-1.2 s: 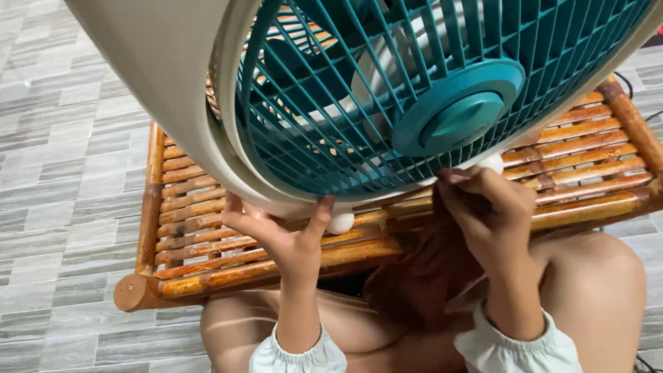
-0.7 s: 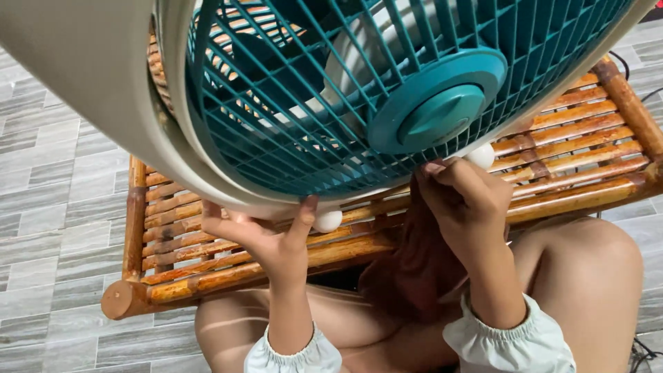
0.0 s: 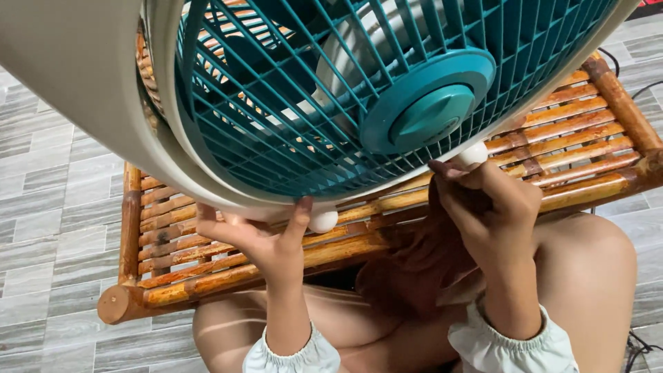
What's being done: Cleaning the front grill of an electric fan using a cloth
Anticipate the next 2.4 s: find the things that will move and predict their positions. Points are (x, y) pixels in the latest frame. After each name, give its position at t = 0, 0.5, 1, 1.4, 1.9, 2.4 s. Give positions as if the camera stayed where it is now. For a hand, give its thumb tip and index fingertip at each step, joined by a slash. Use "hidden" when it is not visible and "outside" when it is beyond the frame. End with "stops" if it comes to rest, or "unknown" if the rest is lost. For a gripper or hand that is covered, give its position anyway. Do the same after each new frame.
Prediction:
right hand: (433, 183)/(453, 190) (423, 173)/(436, 182) (423, 169)/(435, 182) stops

